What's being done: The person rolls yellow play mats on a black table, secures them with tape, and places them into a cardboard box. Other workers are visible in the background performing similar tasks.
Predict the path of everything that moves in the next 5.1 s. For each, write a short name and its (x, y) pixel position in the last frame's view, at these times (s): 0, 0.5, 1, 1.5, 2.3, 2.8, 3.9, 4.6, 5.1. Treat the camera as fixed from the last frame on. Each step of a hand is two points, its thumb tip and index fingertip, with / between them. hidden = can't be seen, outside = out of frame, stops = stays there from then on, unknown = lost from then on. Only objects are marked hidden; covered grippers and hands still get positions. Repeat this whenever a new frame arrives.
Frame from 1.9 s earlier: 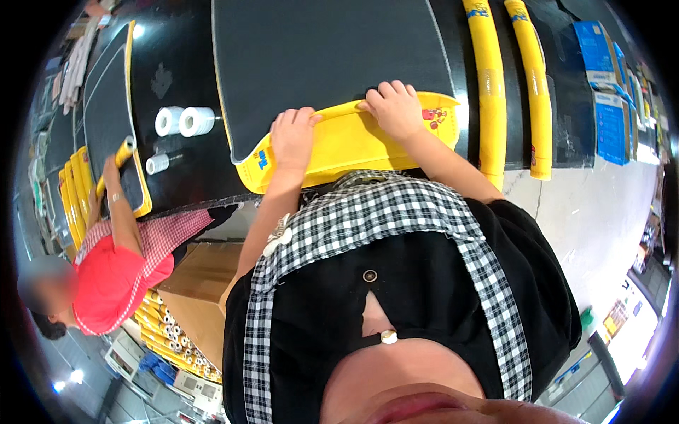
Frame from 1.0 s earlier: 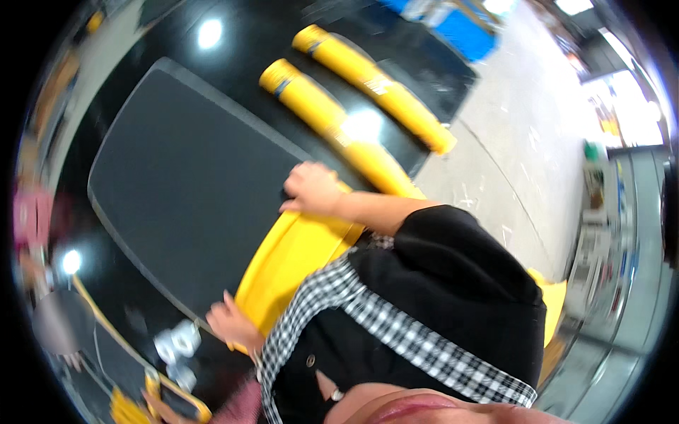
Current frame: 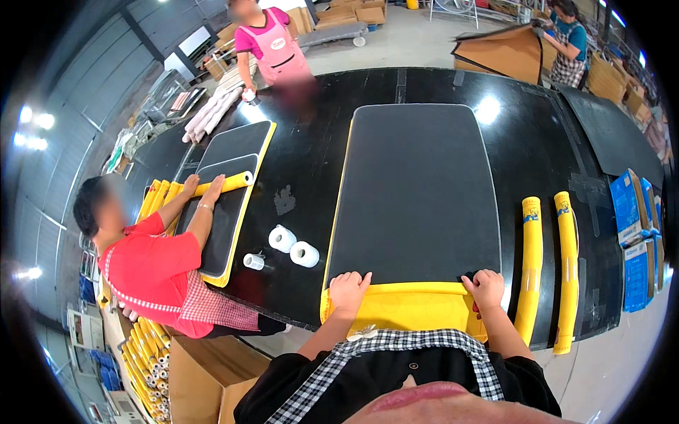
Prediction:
yellow play mat with black backing: (414, 191) (413, 188) (415, 177) (417, 186) (417, 199) (413, 194) (424, 183) (419, 174) (422, 273)
left hand: (368, 276)/(357, 284) (367, 286)/(360, 280) (368, 263)/(358, 264) (358, 249)/(355, 244) (385, 218)/(378, 219) (362, 213)/(344, 200) (401, 196)/(394, 179) (410, 190)/(405, 171) (406, 302)/(407, 275)
right hand: (464, 280)/(477, 286) (458, 290)/(472, 285) (461, 258)/(472, 258) (446, 240)/(458, 238) (456, 220)/(463, 220) (446, 210)/(453, 211) (433, 194)/(441, 184) (433, 191)/(442, 175) (432, 277)/(446, 258)

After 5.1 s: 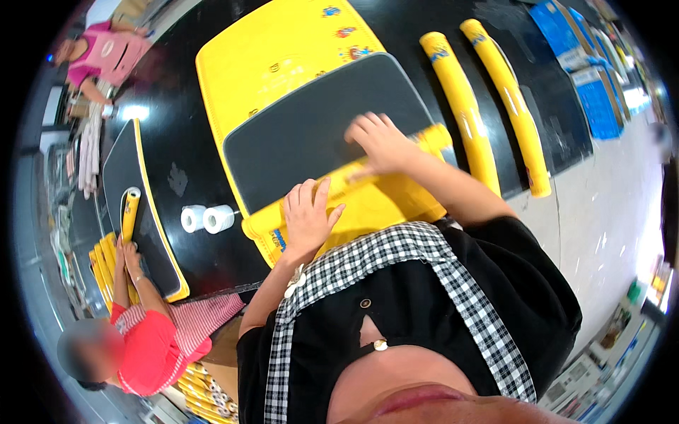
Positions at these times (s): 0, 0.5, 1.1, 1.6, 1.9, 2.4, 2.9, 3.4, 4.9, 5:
yellow play mat with black backing: (339, 170) (317, 122) (302, 173) (303, 204) (317, 201) (327, 198) (337, 196) (311, 178) (291, 92) (289, 71)
roll of clear tape: (219, 218) (219, 218) (219, 218) (209, 209) (299, 203) (314, 204) (317, 207) (318, 202) (300, 117) (296, 93)
left hand: (341, 206)/(325, 179) (321, 144)/(300, 120) (314, 186)/(295, 166) (219, 212)/(212, 212) (310, 212)/(305, 197) (329, 213)/(325, 200) (330, 219)/(332, 212) (324, 205)/(328, 207) (309, 124)/(308, 124) (305, 99)/(305, 98)
right hand: (353, 168)/(357, 142) (319, 120)/(328, 104) (344, 178)/(335, 154) (346, 207)/(339, 176) (344, 212)/(332, 176) (323, 185)/(317, 180) (328, 179)/(328, 169) (350, 184)/(336, 147) (317, 90)/(313, 70) (302, 85)/(300, 63)

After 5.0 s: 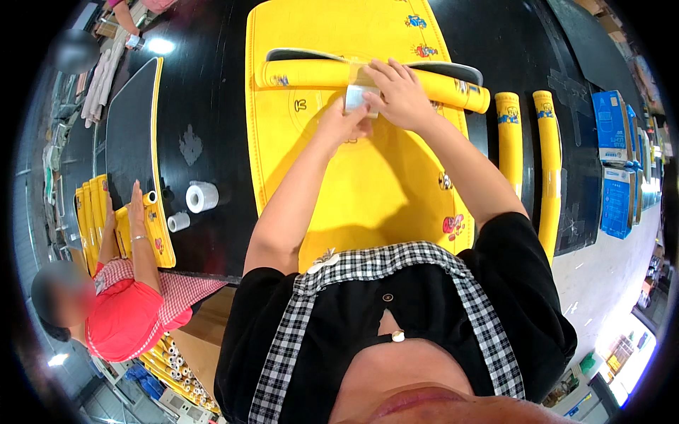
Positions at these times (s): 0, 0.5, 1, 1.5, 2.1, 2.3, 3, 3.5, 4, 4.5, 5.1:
yellow play mat with black backing: (366, 76) (381, 60) (483, 103) (501, 176) (508, 190) stops
yellow play mat with black backing: (355, 148) (355, 148) (355, 148) (355, 148) (358, 125) (383, 264) (356, 53) (347, 58) (356, 108) (362, 111) (355, 119)
roll of clear tape: (359, 100) (385, 99) (243, 185) stops
left hand: (363, 107)/(360, 103) (384, 127)/(389, 100) (250, 184)/(235, 183) (257, 208)/(251, 202) (268, 200)/(273, 187) (189, 293)/(195, 263) (263, 105)/(239, 98) (259, 130)/(239, 113) (280, 208)/(262, 183) (278, 205)/(271, 193) (345, 232)/(339, 217)
right hand: (367, 92)/(372, 67) (355, 72)/(363, 47) (459, 123)/(473, 86) (494, 179)/(508, 164) (472, 163)/(464, 165) (562, 238)/(559, 215) (455, 82)/(473, 68) (465, 90)/(469, 88) (452, 175)/(467, 165) (453, 181)/(469, 174) (404, 229)/(409, 207)

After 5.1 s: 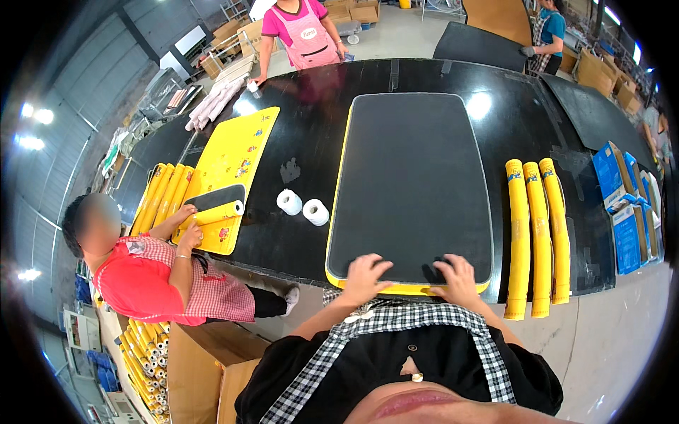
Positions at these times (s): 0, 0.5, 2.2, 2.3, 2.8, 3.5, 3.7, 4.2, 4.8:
yellow play mat with black backing: (411, 185) (412, 180) (419, 206) (419, 206) (418, 210) (414, 220) (416, 217) (418, 202) (420, 189)
left hand: (386, 278)/(384, 263) (395, 262)/(392, 258) (386, 253)/(379, 252) (382, 253)/(373, 254) (372, 252)/(358, 256) (372, 258)/(359, 266) (371, 269)/(359, 266) (363, 246)/(353, 244) (366, 245)/(358, 241)
right hand: (436, 286)/(443, 263) (432, 263)/(436, 260) (420, 257)/(428, 255) (421, 255)/(432, 254) (457, 257)/(470, 259) (465, 260)/(476, 266) (462, 259)/(471, 264) (456, 251)/(466, 249) (452, 249)/(465, 247)

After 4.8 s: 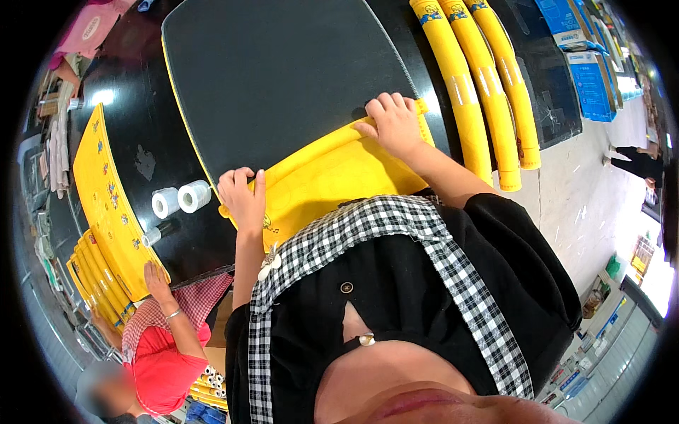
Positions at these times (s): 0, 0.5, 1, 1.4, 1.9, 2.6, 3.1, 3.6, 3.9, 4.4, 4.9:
yellow play mat with black backing: (284, 74) (282, 63) (272, 51) (259, 39) (255, 31) (265, 44) (258, 8) (339, 159) (333, 149) (337, 127) (321, 111)
left hand: (261, 173)/(250, 175) (268, 155)/(257, 154) (264, 118)/(254, 115) (264, 80)/(249, 80) (199, 94)/(172, 111) (194, 100)/(162, 112) (248, 30)/(222, 9) (340, 201)/(319, 177) (241, 202)/(231, 197) (245, 186)/(232, 177) (268, 124)/(253, 122)
right hand: (359, 123)/(374, 113) (350, 92)/(369, 87) (333, 55)/(348, 51) (311, 25)/(327, 20) (330, 38)/(334, 8) (313, 55)/(309, 24) (280, 12)/outside (380, 177)/(374, 152) (388, 127)/(406, 97) (397, 109)/(422, 98) (329, 121)/(336, 99)

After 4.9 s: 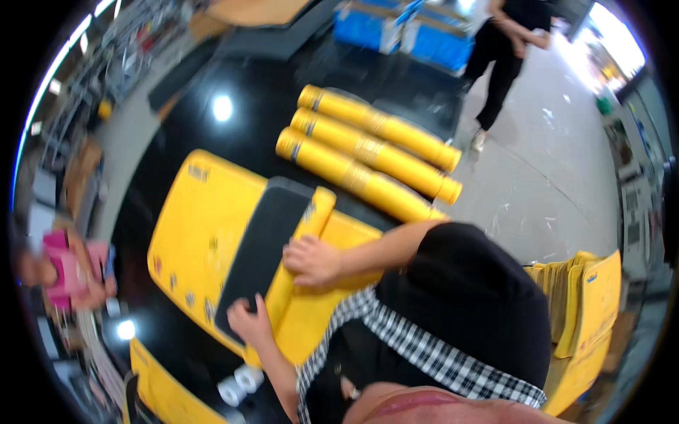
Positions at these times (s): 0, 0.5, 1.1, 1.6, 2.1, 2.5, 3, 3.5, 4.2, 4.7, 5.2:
yellow play mat with black backing: (284, 270) (247, 264) (295, 287) (288, 289) (303, 280) (296, 279) (291, 307) (292, 307) (294, 296) (299, 304) (266, 291)
roll of clear tape: (249, 377) (249, 377) (249, 377) (249, 377) (249, 377) (249, 377) (249, 377) (238, 374) (274, 313) (308, 324) (283, 312)
left hand: (259, 301)/(248, 305) (249, 287)/(224, 281) (279, 339)/(257, 336) (273, 351)/(252, 360) (288, 277)/(276, 260) (305, 286)/(279, 266) (297, 315)/(273, 309) (239, 372)/(241, 375) (294, 314)/(285, 307) (318, 330)/(319, 321) (290, 308)/(293, 306)
right hand: (293, 276)/(285, 258) (257, 268)/(241, 247) (313, 239)/(310, 204) (313, 227)/(325, 197) (323, 226)/(339, 186) (312, 220)/(316, 193) (313, 297)/(294, 281) (310, 306)/(286, 287) (272, 296)/(267, 294) (287, 290)/(279, 283) (287, 282)/(255, 264)

